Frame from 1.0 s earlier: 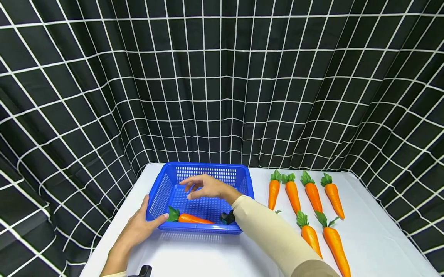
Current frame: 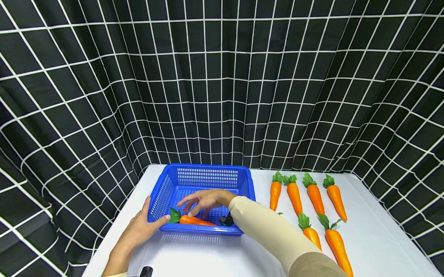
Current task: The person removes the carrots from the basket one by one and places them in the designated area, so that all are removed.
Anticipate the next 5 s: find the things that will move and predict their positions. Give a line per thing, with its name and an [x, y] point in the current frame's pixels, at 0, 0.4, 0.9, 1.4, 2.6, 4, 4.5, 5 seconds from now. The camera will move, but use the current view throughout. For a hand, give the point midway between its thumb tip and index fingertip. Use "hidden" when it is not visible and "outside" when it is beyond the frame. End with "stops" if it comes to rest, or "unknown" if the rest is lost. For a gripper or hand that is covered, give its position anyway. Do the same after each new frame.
orange toy carrot with green leaves: [191, 221] [191, 223] [191, 223] [193, 221] [196, 194] [224, 187] [243, 186] [261, 188]
right hand: [188, 213] [189, 219] [193, 222] [192, 222] [195, 187] [226, 176] [245, 173] [265, 175]

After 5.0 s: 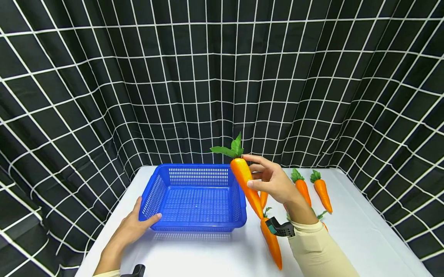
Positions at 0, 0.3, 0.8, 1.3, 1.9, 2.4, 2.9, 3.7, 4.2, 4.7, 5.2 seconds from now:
orange toy carrot with green leaves: [246, 182] [261, 185] [284, 187] [305, 189] [324, 194] [335, 198] [341, 204] [348, 217] [348, 224] [347, 232] [346, 236]
right hand: [250, 170] [265, 172] [289, 176] [312, 178] [332, 184] [342, 187] [347, 192] [353, 205] [352, 213] [350, 221] [349, 225]

